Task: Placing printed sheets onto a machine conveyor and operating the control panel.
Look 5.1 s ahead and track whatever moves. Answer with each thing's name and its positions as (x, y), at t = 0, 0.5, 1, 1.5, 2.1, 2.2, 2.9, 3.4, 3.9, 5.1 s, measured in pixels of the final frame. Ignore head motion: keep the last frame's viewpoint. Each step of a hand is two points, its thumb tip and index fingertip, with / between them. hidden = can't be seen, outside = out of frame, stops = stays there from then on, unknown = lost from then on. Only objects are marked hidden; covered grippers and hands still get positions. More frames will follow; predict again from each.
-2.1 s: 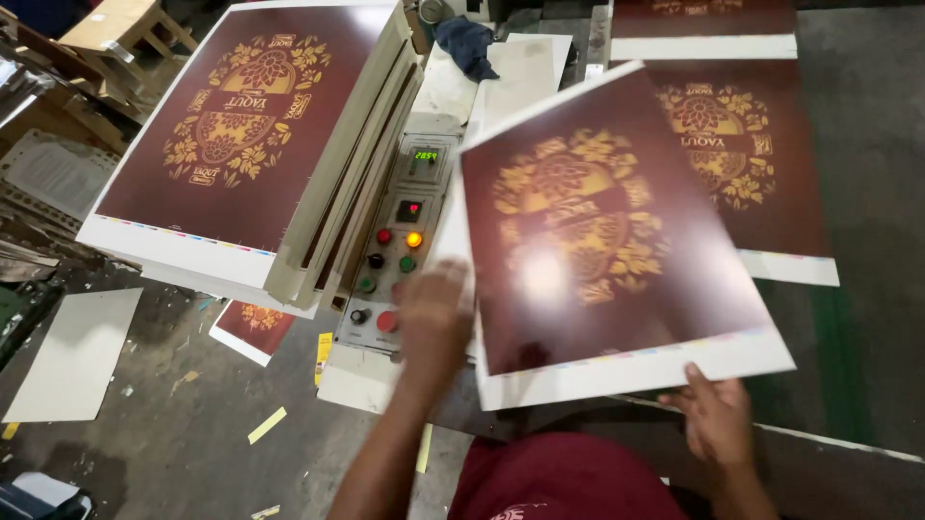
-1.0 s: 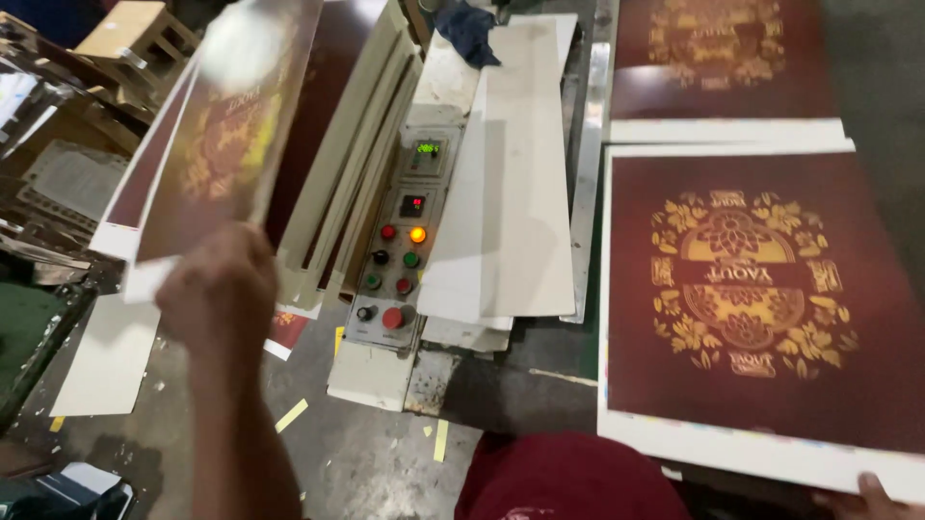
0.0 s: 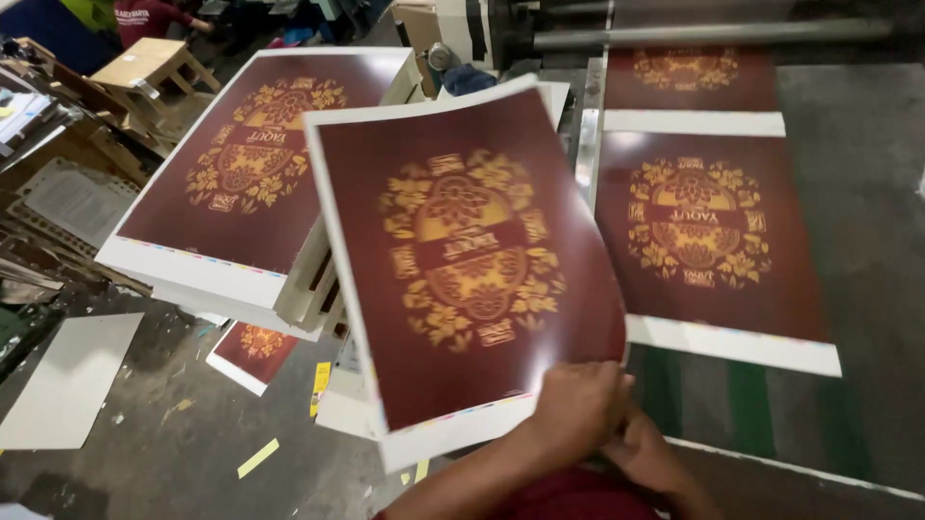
maroon and gold printed sheet: (470, 248) (603, 273) (667, 305) (727, 335) (706, 268) (708, 268) (679, 90) stops
maroon and gold printed sheet: (264, 142) (264, 142) (264, 142) (274, 149) (322, 205) (322, 207) (540, 240) (659, 280) (738, 319) (687, 218)
maroon and gold printed sheet: hidden hidden hidden hidden (284, 101) (284, 101) (284, 101) (284, 101) (282, 131) (440, 238)
left hand: (632, 383)/(611, 389) (394, 299)/(392, 287) (270, 292)/(237, 293) (270, 256)/(258, 287) (419, 308)/(405, 324) (418, 307)/(405, 324) (583, 352)/(573, 336) (302, 281)/(259, 282) (184, 233)/(190, 253) (604, 356)/(584, 371)
right hand: (603, 426)/(601, 393) (708, 432)/(711, 416) unknown

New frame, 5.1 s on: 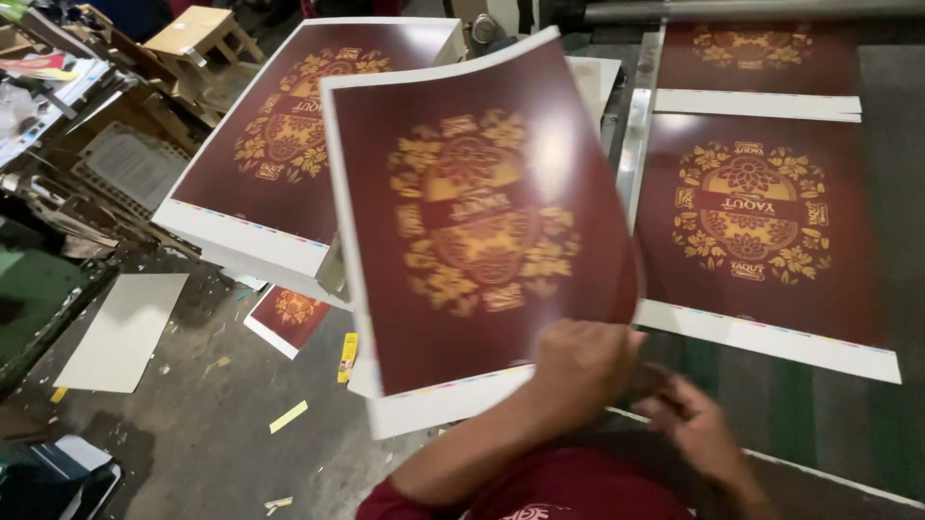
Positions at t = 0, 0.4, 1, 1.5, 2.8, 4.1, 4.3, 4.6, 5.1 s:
maroon and gold printed sheet: (481, 209) (577, 212) (721, 286) (777, 313) (809, 121) (809, 121) (809, 121) (809, 121) hidden
maroon and gold printed sheet: (301, 116) (301, 116) (301, 116) (320, 105) (540, 228) (785, 308) (776, 285) (755, 265) (795, 136)
maroon and gold printed sheet: hidden hidden hidden hidden (323, 105) (352, 129) (396, 152) (390, 166) (475, 190)
left hand: (641, 340)/(618, 354) (630, 341)/(607, 326) (327, 257)/(290, 249) (273, 216)/(268, 238) (683, 387)/(649, 370) (347, 216)/(332, 253) (436, 250)/(420, 280) (461, 262)/(449, 279) (563, 328)/(554, 323)
right hand: (651, 401)/(645, 369) (680, 392)/(674, 390) (838, 489)/(841, 478) outside (663, 391)/(653, 400) outside/(867, 517) (855, 486)/(868, 483) (842, 432)/(853, 427) (740, 409)/(739, 392)

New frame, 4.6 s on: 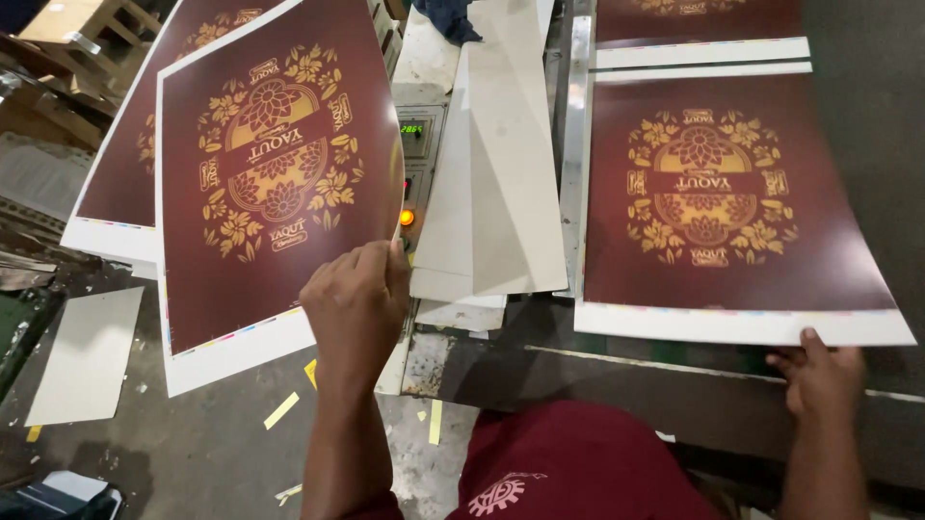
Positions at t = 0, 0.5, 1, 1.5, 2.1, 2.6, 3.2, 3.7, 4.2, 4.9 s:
maroon and gold printed sheet: (704, 188) (719, 39) (719, 39) (719, 39) (719, 39) (719, 39) hidden hidden hidden hidden
maroon and gold printed sheet: (275, 153) (360, 170) (505, 153) (633, 217) (732, 235) (713, 182) (692, 104) stops
maroon and gold printed sheet: hidden (196, 96) (196, 96) (196, 96) (223, 97) (256, 125) (433, 190) (574, 201) (714, 229) (738, 208)
maroon and gold printed sheet: hidden hidden hidden hidden hidden hidden (208, 96) (208, 96) (208, 96) (235, 100)
left hand: (397, 242)/(388, 262) (517, 291)/(508, 287) (661, 325)/(634, 298) (268, 235)/(239, 229) (208, 253)/(199, 263) (271, 218)/(261, 258) (632, 305)/(611, 312) (403, 231)/(397, 248) (261, 263)/(218, 276) (199, 218)/(175, 233)
right hand: (808, 329)/(818, 321) (712, 326)/(710, 309) (638, 333)/(633, 340) (747, 370)/(745, 358) (834, 419)/(836, 409) (786, 330)/(787, 319) (589, 366)/(583, 338) (709, 349)/(707, 337) (825, 408)/(833, 396) (797, 367)/(808, 357)

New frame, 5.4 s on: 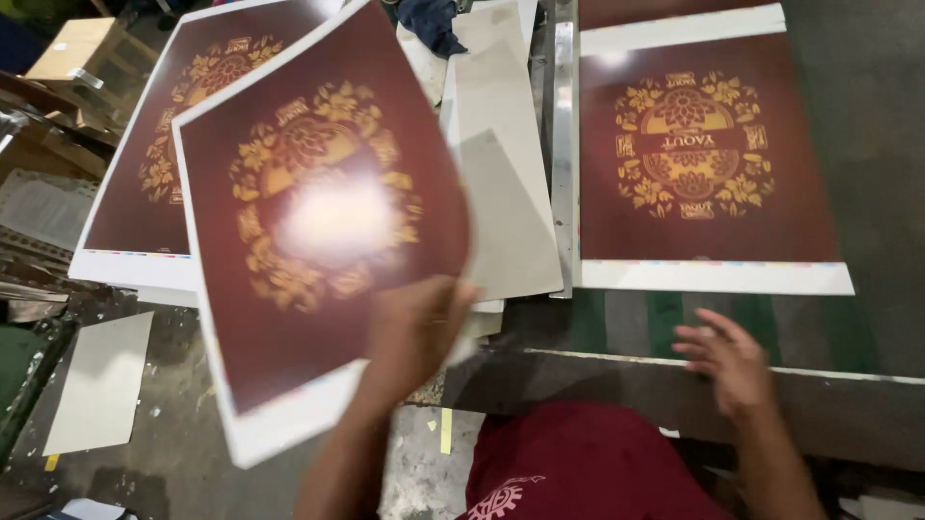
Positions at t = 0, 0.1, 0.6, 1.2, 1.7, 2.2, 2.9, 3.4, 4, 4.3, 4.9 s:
maroon and gold printed sheet: (325, 195) (373, 195) (506, 174) (688, 211) (726, 225) (695, 172) (651, 66) stops
maroon and gold printed sheet: (195, 94) (195, 94) (195, 94) (195, 94) (247, 128) (278, 155) (479, 172) (608, 209) (725, 234) (715, 229) (684, 49)
maroon and gold printed sheet: hidden hidden hidden hidden hidden hidden (185, 120) (185, 120) (213, 113) (240, 136) (300, 207)
left hand: (473, 292)/(456, 305) (553, 288)/(531, 304) (589, 299)/(570, 283) (251, 280)/(212, 282) (240, 309)/(247, 303) (345, 268)/(342, 268) (666, 319)/(641, 297) (275, 258)/(230, 253) (180, 276)/(182, 298) (254, 259)/(257, 280) (490, 286)/(484, 284)
right hand: (707, 330)/(703, 314) (654, 333)/(647, 314) (637, 326)/(627, 324) (809, 383)/(819, 366) (839, 413)/(843, 403) (789, 317)/(795, 311) (619, 329)/(624, 321) (748, 340)/(753, 326) (852, 411)/(856, 403) (825, 401)/(839, 390) (752, 340)/(758, 326)

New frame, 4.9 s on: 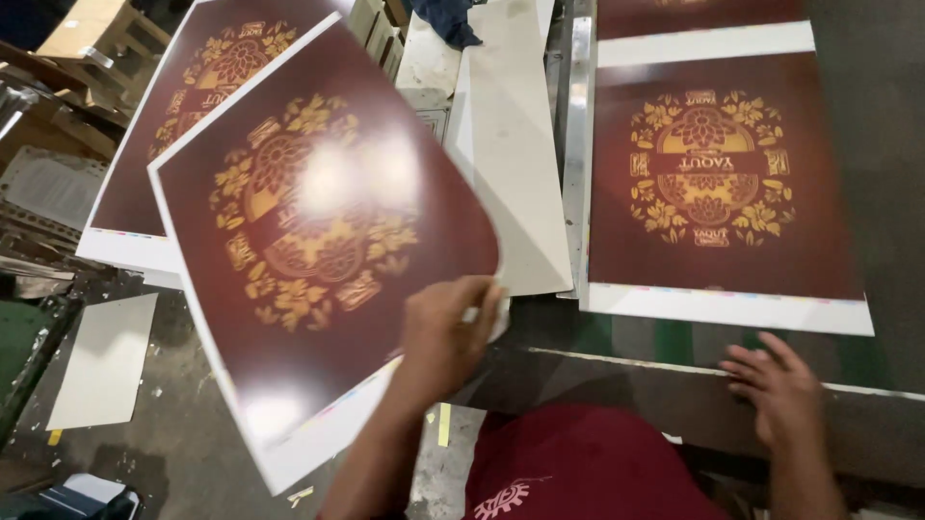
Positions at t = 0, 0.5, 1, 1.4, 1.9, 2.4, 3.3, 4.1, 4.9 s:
maroon and gold printed sheet: (315, 209) (470, 215) (656, 212) (734, 238) (736, 235) (716, 173) (722, 62) stops
maroon and gold printed sheet: (214, 90) (214, 90) (214, 90) (214, 90) (274, 140) (301, 174) (503, 195) (744, 251) (732, 185)
left hand: (500, 290)/(495, 288) (664, 331)/(637, 327) (280, 243)/(256, 243) (252, 280)/(231, 283) (320, 261)/(321, 276) (452, 268)/(444, 273) (543, 303)/(537, 272) (270, 279)/(246, 282) (205, 255)/(210, 267)
right hand: (762, 351)/(767, 337) (616, 347)/(621, 336) (788, 369)/(793, 355) (862, 420)/(855, 415) (838, 421)/(842, 413) (806, 331)/(812, 322) (644, 322)/(636, 321) (846, 422)/(853, 408) (784, 315)/(792, 307)

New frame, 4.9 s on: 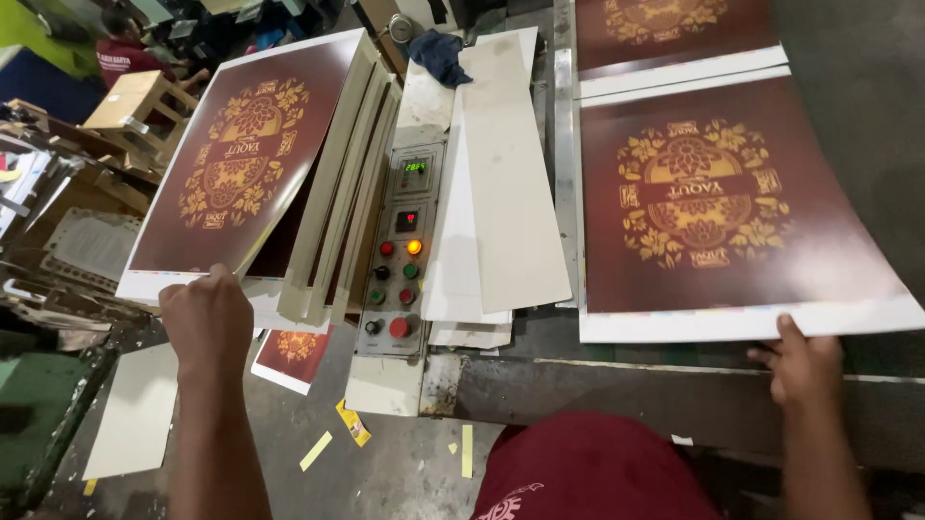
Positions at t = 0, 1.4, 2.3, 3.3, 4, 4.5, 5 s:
maroon and gold printed sheet: (704, 191) (618, 53) (618, 53) (618, 53) hidden hidden hidden
maroon and gold printed sheet: (243, 153) (220, 171) (475, 138) (691, 112) outside stops
maroon and gold printed sheet: hidden hidden (240, 164) (240, 164) (313, 166) (549, 157) (713, 193)
left hand: (222, 287)/(227, 297) (267, 312)/(266, 314) (656, 315)/(645, 296) (303, 303)/(260, 300) (406, 276)/(407, 268) (559, 255)/(555, 248) (296, 293)/(248, 292)
right hand: (783, 317)/(791, 309) (685, 364)/(678, 354) (614, 337)/(610, 327) (792, 252)/(796, 241) (681, 247)/(680, 232) (670, 282)/(666, 269) (828, 342)/(828, 335)

